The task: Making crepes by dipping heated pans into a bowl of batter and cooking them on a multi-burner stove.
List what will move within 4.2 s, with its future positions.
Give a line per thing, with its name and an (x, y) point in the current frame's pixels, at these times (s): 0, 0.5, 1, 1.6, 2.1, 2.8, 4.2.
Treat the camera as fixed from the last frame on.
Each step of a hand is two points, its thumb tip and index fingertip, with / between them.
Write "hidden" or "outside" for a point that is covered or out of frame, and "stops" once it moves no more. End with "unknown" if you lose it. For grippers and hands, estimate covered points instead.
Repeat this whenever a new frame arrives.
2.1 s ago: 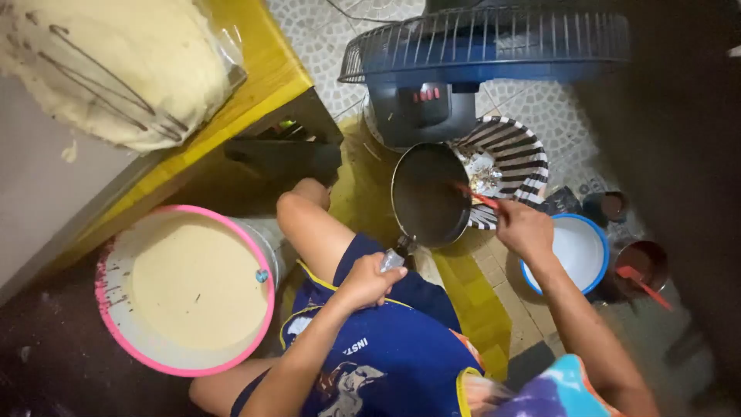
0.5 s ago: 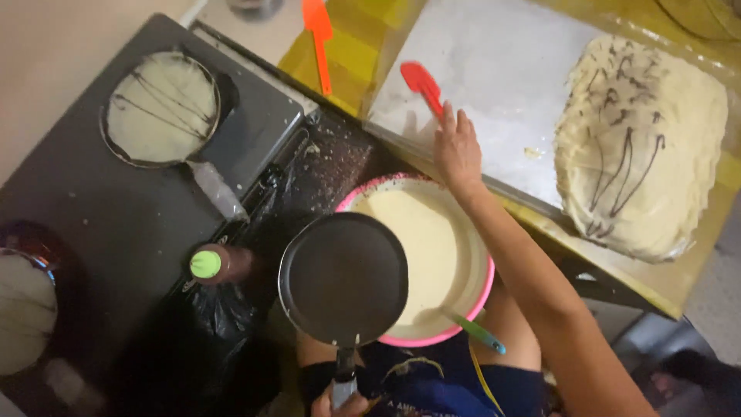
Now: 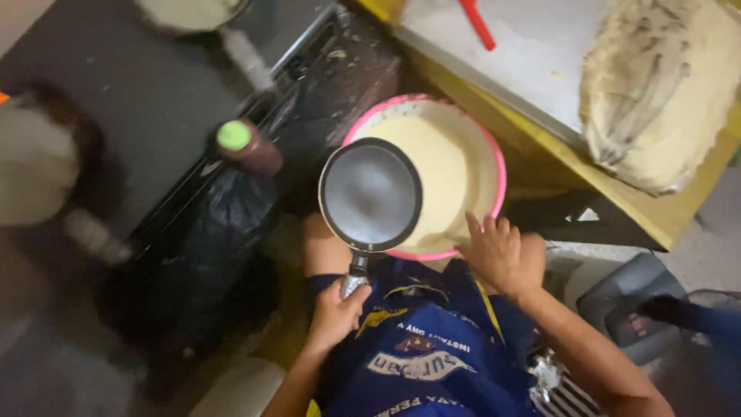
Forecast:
black frying pan with wrapped handle: (370, 197) (385, 211) (386, 204) (406, 200) (167, 256) (372, 210) (382, 177)
chocolate squeeze bottle with green cap: (248, 147) (249, 150) (413, 226) (452, 234) (283, 161) (245, 159) (245, 159)
ladle with green handle: (454, 242) (454, 242) (454, 242) hidden hidden (451, 239) (437, 165)
left hand: (366, 290)/(359, 300) (386, 300)/(383, 310) (384, 283)/(377, 295) (395, 279)/(390, 290) (278, 336)/(275, 339) (361, 291)/(344, 302) (373, 253)/(379, 267)
right hand: (455, 245)/(469, 217) (242, 177)/(266, 126) (427, 249)/(420, 204) (453, 250)/(464, 211) (285, 187)/(293, 148) (484, 257)/(487, 254) (516, 222)/(504, 197)

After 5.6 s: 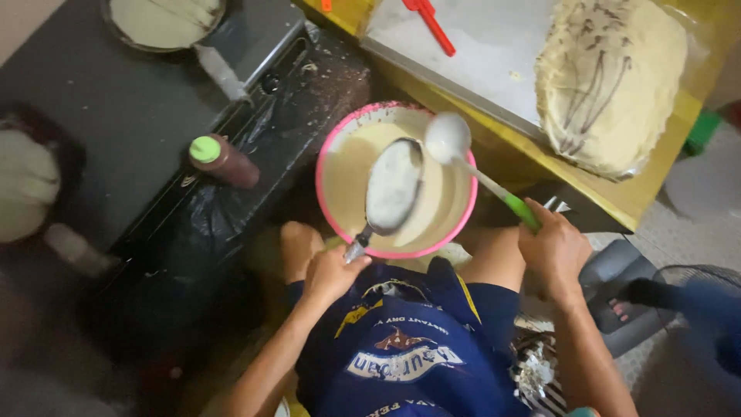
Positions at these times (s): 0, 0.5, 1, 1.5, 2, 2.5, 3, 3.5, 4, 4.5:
black frying pan with wrapped handle: (394, 188) (390, 183) (383, 177) (385, 162) (352, 167) (164, 11) (174, 17) stops
black frying pan with wrapped handle: (164, 21) (164, 21) (164, 21) (164, 21) (153, 1) outside (637, 87) (602, 100) (561, 39) (188, 147)
chocolate squeeze bottle with green cap: (222, 161) (222, 161) (222, 161) (222, 161) (222, 161) (222, 161) (222, 161) (222, 161) (222, 161) (286, 186)
ladle with green handle: (480, 177) (436, 226) (442, 234) (447, 236) stops
left hand: (366, 258)/(349, 264) (333, 251)/(333, 253) (329, 248)/(333, 252) (343, 247)/(342, 252) (352, 228)/(344, 246) (217, 63)/(232, 80) (236, 112)/(279, 124) (359, 210)/(376, 222) (431, 231)/(413, 217) (288, 247)/(287, 244)
right hand: (523, 227)/(525, 205) (449, 246)/(460, 245) (430, 244)/(446, 236) (255, 207)/(254, 192) (206, 47)/(205, 66) (450, 114)/(449, 126) (577, 209)/(572, 203) (601, 187)/(624, 170) (597, 149)/(610, 125) (308, 197)/(301, 217)

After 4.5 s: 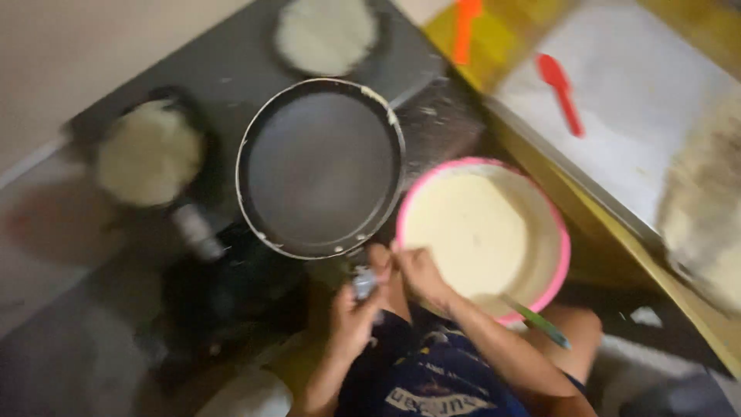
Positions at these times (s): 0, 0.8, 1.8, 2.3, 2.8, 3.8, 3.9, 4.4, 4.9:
black frying pan with wrapped handle: (321, 169) (441, 252) (272, 215) (343, 216) (451, 244) (443, 214) (446, 218) (484, 212) (508, 265)
chocolate squeeze bottle with green cap: (383, 223) (480, 296) (428, 179) (390, 178) (354, 176) stops
ladle with green handle: (534, 320) (534, 320) (534, 320) (532, 297) (530, 274) (530, 235) (529, 230) (521, 271) (538, 261)
left hand: (382, 289)/(377, 283) (413, 337)/(401, 348) (325, 324)/(324, 337) (359, 333)/(357, 325) (407, 308)/(385, 313) (416, 271)/(407, 291) (415, 276)/(410, 298) (456, 299)/(450, 316) (464, 316)/(440, 329)
right hand: (403, 239)/(388, 253) (484, 318)/(487, 273) (414, 197)/(436, 169) (437, 260)/(447, 235) (561, 321)/(562, 314) (590, 313)/(591, 283) (592, 307)/(591, 279) (600, 356)/(590, 326) (589, 336)/(595, 309)

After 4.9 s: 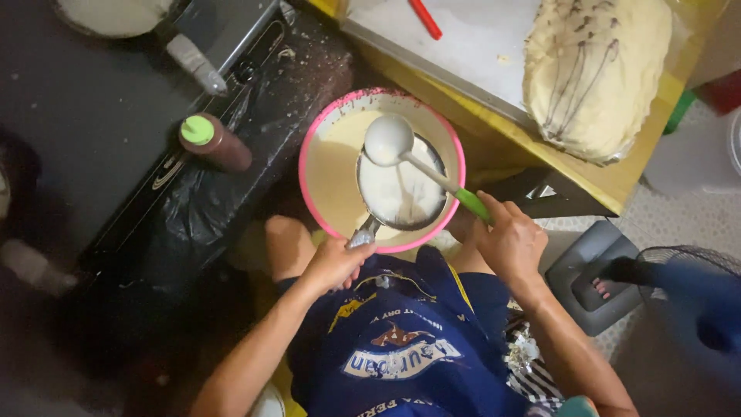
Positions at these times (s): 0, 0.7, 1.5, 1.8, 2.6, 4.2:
black frying pan with wrapped handle: (402, 183) (374, 175) (378, 187) (366, 179) (129, 137) hidden
black frying pan with wrapped handle: (6, 203) (6, 203) (6, 203) (6, 203) outside (619, 73)
ladle with green handle: (426, 169) (466, 157) (432, 233) (416, 237) hidden (448, 240)
left hand: (376, 245)/(360, 266) (350, 253)/(333, 267) (315, 244)/(316, 246) (324, 242)/(326, 242) (213, 254)/(224, 275) (213, 292)/(208, 283)
right hand: (485, 221)/(484, 196) (510, 212)/(515, 189) (441, 251)/(430, 235) (412, 253)/(416, 231) outside (592, 179)/(633, 151)

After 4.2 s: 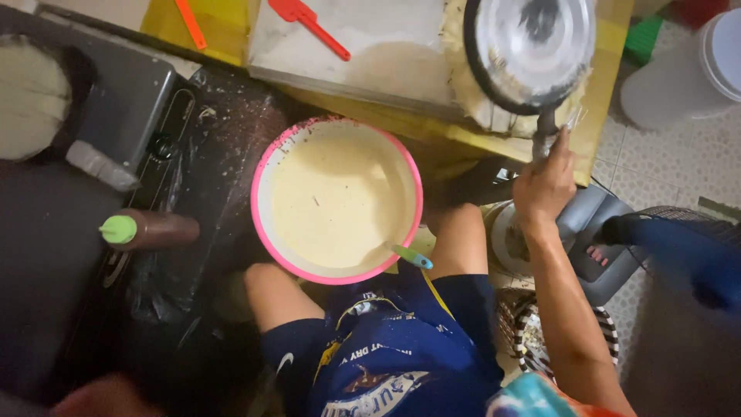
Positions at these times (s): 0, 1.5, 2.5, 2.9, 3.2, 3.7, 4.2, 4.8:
black frying pan with wrapped handle: (530, 49) (146, 297) (179, 327) (322, 242) (285, 248) (329, 241) (324, 234) outside
chocolate squeeze bottle with green cap: (148, 231) (148, 231) (195, 226) (349, 269) (355, 324) (355, 256) (377, 261) (161, 239)
left hand: (169, 384)/(166, 374) (247, 385)/(243, 383) (261, 394)/(262, 401) (343, 328)/(341, 335) (319, 337)/(319, 344) (344, 328)/(335, 331) (341, 320)/(335, 326) outside
right hand: (532, 164)/(561, 130) (502, 112)/(499, 109) (186, 245)/(190, 200) (350, 304)/(336, 240) (376, 350)/(338, 291) (354, 275)/(364, 235) (374, 278)/(386, 240) (165, 265)/(163, 216)

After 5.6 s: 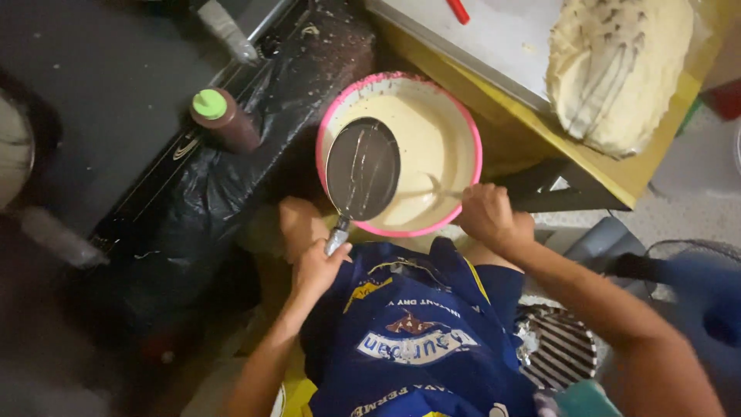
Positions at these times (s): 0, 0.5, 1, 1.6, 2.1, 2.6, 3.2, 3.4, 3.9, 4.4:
black frying pan with wrapped handle: (211, 12) (211, 12) (211, 12) (211, 12) (211, 12) (211, 12) (211, 12) (211, 12) (211, 12) outside
black frying pan with wrapped handle: (362, 169) (362, 158) (346, 137) (365, 123) (410, 167) (433, 151) (408, 142) (415, 163) (368, 147) (340, 91)
ladle with green handle: (440, 191) (461, 182) (418, 142) (422, 149) (439, 151) (454, 145) (449, 202) (452, 207) (452, 213) hidden
left hand: (348, 245)/(328, 258) (339, 224)/(322, 235) (339, 205)/(332, 221) (381, 226)/(375, 233) (385, 217)/(372, 231) (396, 244)/(383, 247) (338, 217)/(322, 218) (334, 224)/(327, 221) (327, 218)/(318, 225) (350, 190)/(351, 204)
right hand: (460, 216)/(473, 208) (530, 215)/(520, 196) (495, 186)/(478, 163) (515, 205)/(494, 175) (501, 200)/(496, 174) (533, 205)/(524, 178) (494, 228)/(494, 225) (491, 225)/(477, 230) (469, 181)/(475, 190) (202, 3)/(198, 20)

